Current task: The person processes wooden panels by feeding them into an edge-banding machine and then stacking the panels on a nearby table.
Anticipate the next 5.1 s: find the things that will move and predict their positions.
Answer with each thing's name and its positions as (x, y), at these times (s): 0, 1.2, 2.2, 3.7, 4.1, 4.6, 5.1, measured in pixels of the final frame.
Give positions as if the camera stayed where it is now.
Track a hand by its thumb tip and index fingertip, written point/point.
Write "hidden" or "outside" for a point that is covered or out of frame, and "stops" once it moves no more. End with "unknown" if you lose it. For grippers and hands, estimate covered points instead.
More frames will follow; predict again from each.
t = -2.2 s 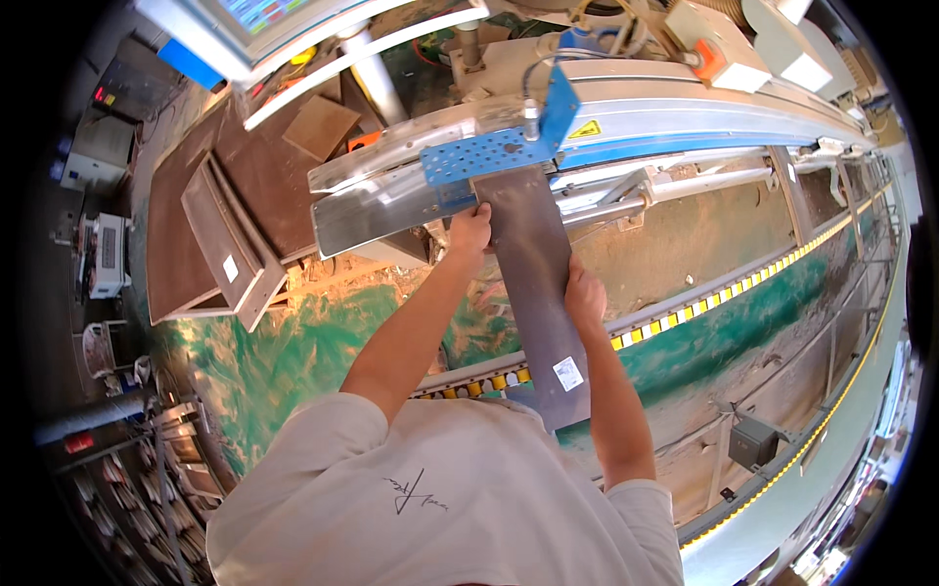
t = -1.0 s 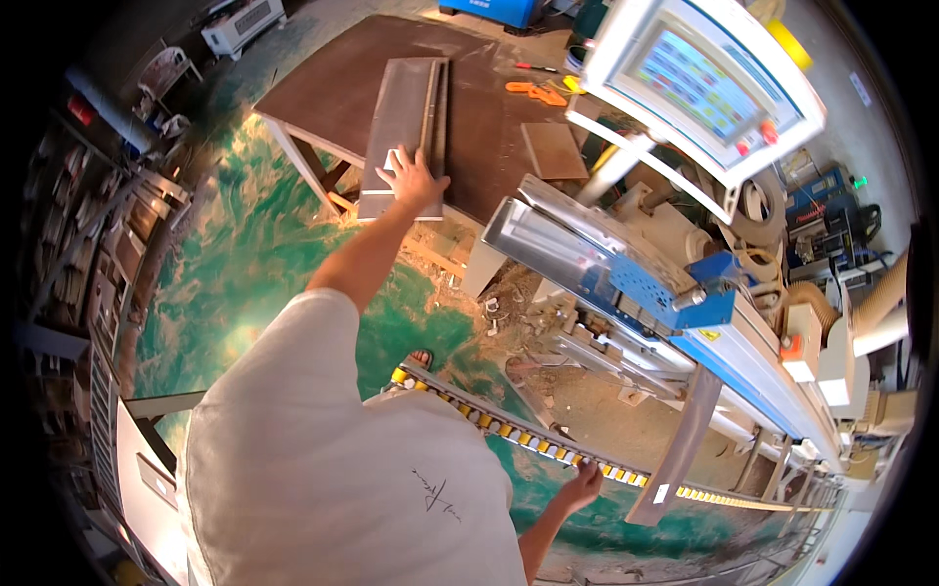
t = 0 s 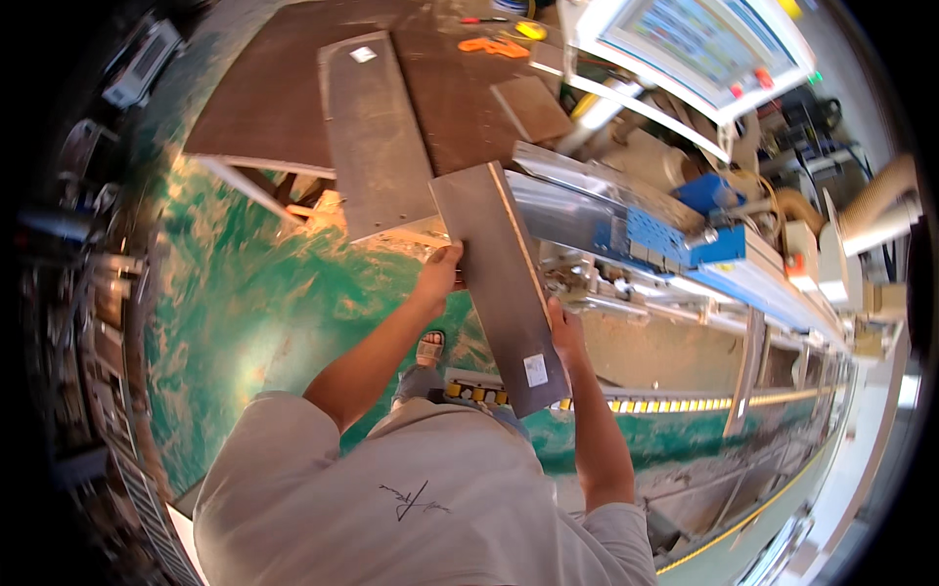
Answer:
long grooved brown panel: (503, 286) (594, 322) (771, 366) stops
long wide brown panel: (376, 135) (376, 135) (386, 132) (620, 330) (683, 347) (714, 373) (713, 506)
left hand: (462, 245)/(466, 249) (627, 264)/(621, 274) (375, 181)/(340, 174) (572, 257)/(570, 263) (604, 263)/(601, 264) (636, 267)/(630, 270) (667, 305)/(662, 307)
right hand: (553, 300)/(549, 315) (659, 340)/(641, 356) (632, 381)/(624, 379) (631, 333)/(614, 347) (651, 338)/(634, 354) (685, 343)/(670, 355) outside

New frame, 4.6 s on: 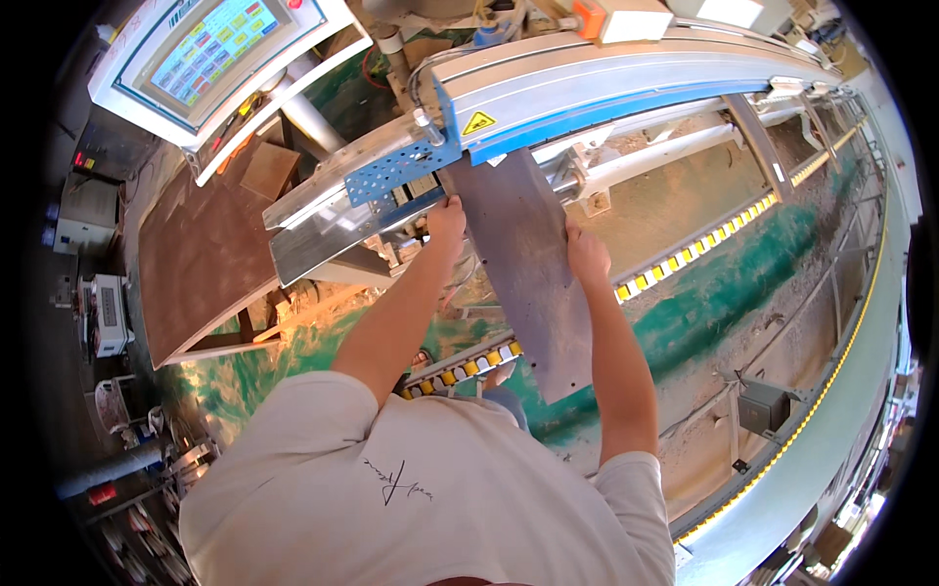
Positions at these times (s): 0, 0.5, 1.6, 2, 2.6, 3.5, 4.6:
long wide brown panel: (525, 267) (629, 478) stops
small grooved brown panel: hidden hidden outside outside outside (296, 323) (435, 191)
small grooved brown panel: hidden hidden outside hidden hidden (242, 275) (231, 272)
small grooved brown panel: hidden hidden outside hidden hidden (257, 251) (242, 265)
left hand: (454, 195)/(460, 199) (525, 198)/(530, 202) outside outside outside (237, 288)/(255, 288) (424, 212)/(429, 222)
right hand: (571, 221)/(577, 243) outside outside outside outside (405, 277)/(430, 288) (482, 188)/(493, 208)

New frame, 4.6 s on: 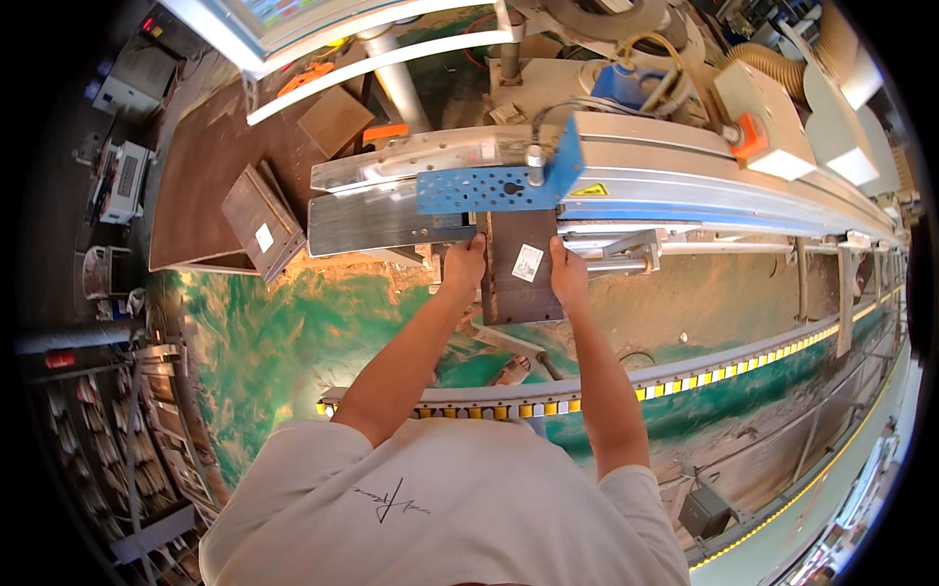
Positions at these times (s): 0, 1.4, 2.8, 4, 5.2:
small grooved brown panel: (522, 261) (594, 280) (594, 280) hidden hidden
small grooved brown panel: (258, 223) (241, 233) (479, 264) (780, 260) (780, 260)
small grooved brown panel: (280, 214) (280, 214) (280, 214) (280, 214) (449, 255)
left hand: (484, 236)/(483, 244) (264, 251)/(273, 250) (447, 234)/(453, 246) (301, 290)/(319, 290) (424, 241)/(428, 249)
right hand: (553, 238)/(553, 258) (354, 307)/(362, 309) (518, 232)/(519, 254) (539, 354)/(540, 345) (494, 242)/(499, 258)

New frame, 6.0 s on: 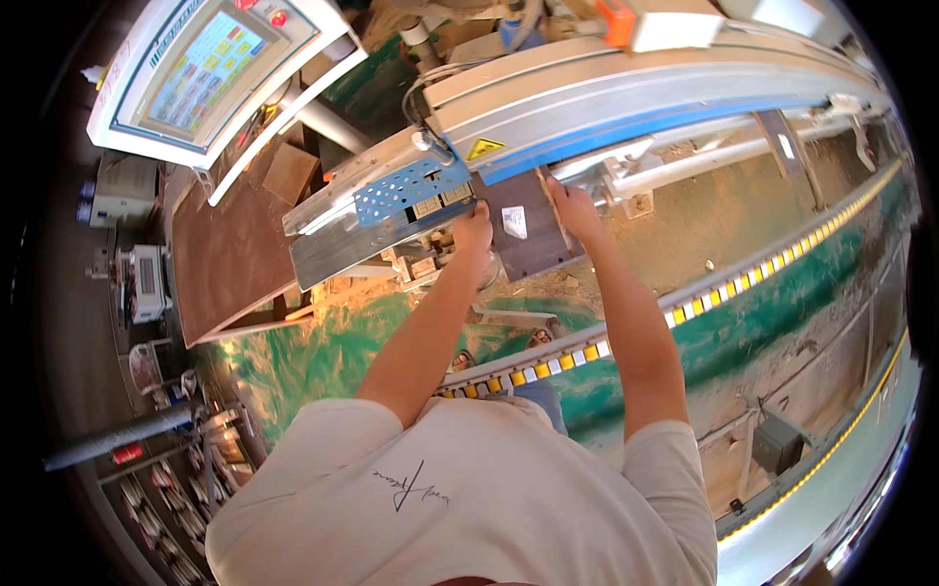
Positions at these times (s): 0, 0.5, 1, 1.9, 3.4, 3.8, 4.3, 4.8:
small grooved brown panel: (525, 220) (620, 238) hidden hidden hidden hidden hidden hidden
wide drilled brown panel: hidden outside outside outside (384, 245) (443, 230) (516, 187) (711, 163)
left hand: (483, 202)/(484, 209) (569, 364)/(571, 355) (460, 500)/(466, 492) outside (333, 274)/(345, 280) (376, 253)/(387, 256) (459, 215)/(450, 202) (580, 471)/(592, 459)
right hand: (551, 179)/(556, 203) (629, 480)/(610, 475) (364, 578)/(366, 576) outside (481, 236)/(477, 252) (543, 209)/(539, 224) (604, 462)/(603, 453) outside

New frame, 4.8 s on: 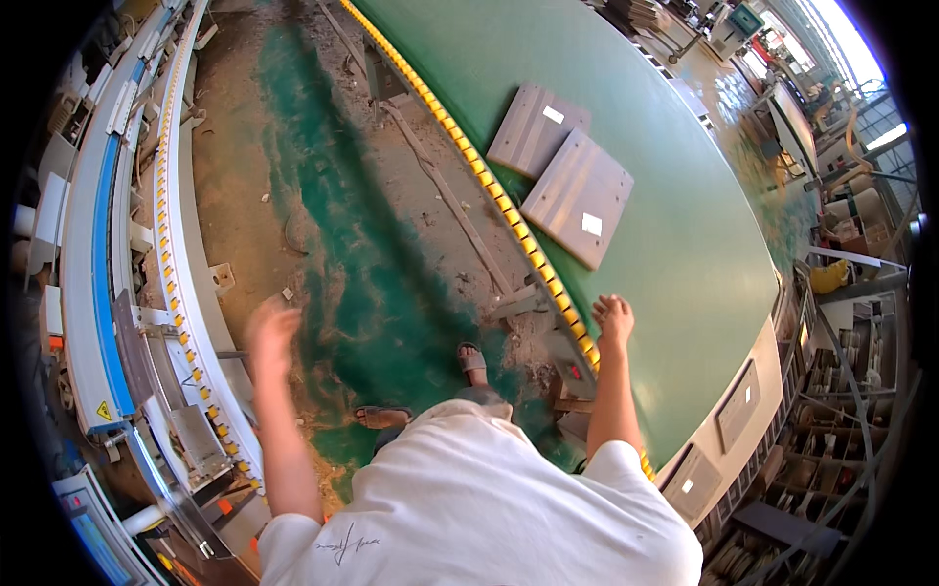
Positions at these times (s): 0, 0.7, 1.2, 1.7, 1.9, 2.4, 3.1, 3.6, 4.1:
wide drilled brown panel: (578, 198) (634, 258) (257, 390) (210, 501) (201, 495) (183, 456) (148, 397) hidden hidden
wide drilled brown panel: (537, 132) (537, 132) (537, 132) hidden hidden hidden hidden (706, 464) (724, 456)
left hand: (275, 318)/(274, 307) (599, 246)/(575, 274) (196, 458)/(209, 444) (241, 552)/(255, 539) (240, 545)/(247, 535) (219, 507)/(228, 500) (168, 429)/(163, 425) (367, 423)/(361, 411) (472, 432)/(462, 410)
right hand: (609, 292)/(606, 289) (625, 290)/(611, 287) (315, 380)/(308, 374) (185, 446)/(199, 447) (177, 431)/(191, 436) (156, 390)/(169, 395) (520, 391)/(523, 378) (677, 496)/(666, 496) (700, 493)/(700, 490)

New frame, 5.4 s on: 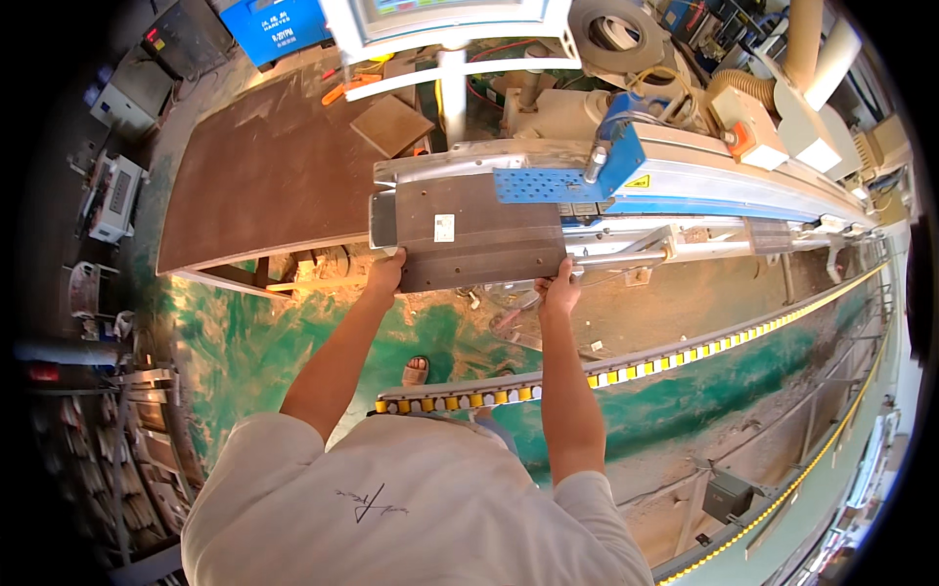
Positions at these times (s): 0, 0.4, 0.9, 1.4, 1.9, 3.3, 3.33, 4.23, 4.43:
wide drilled brown panel: (480, 231) (532, 232) (569, 203) hidden hidden hidden hidden hidden hidden
wide drilled brown panel: hidden hidden hidden outside outside outside outside (476, 280) (494, 264)
wide drilled brown panel: outside outside outside outside outside (368, 577) (355, 548) (295, 206) (295, 206)
left hand: (404, 247)/(409, 257) (460, 238)/(462, 249) (521, 239)/(520, 230) (535, 528)/(549, 518) outside (337, 540)/(349, 543) (331, 520)/(344, 523) (439, 242)/(450, 256) (446, 237)/(449, 248)
right hand: (570, 258)/(556, 268) (618, 251)/(603, 257) (574, 500)/(570, 491) outside (279, 579)/(271, 583) outside outside (552, 291)/(557, 311) (553, 280)/(553, 302)

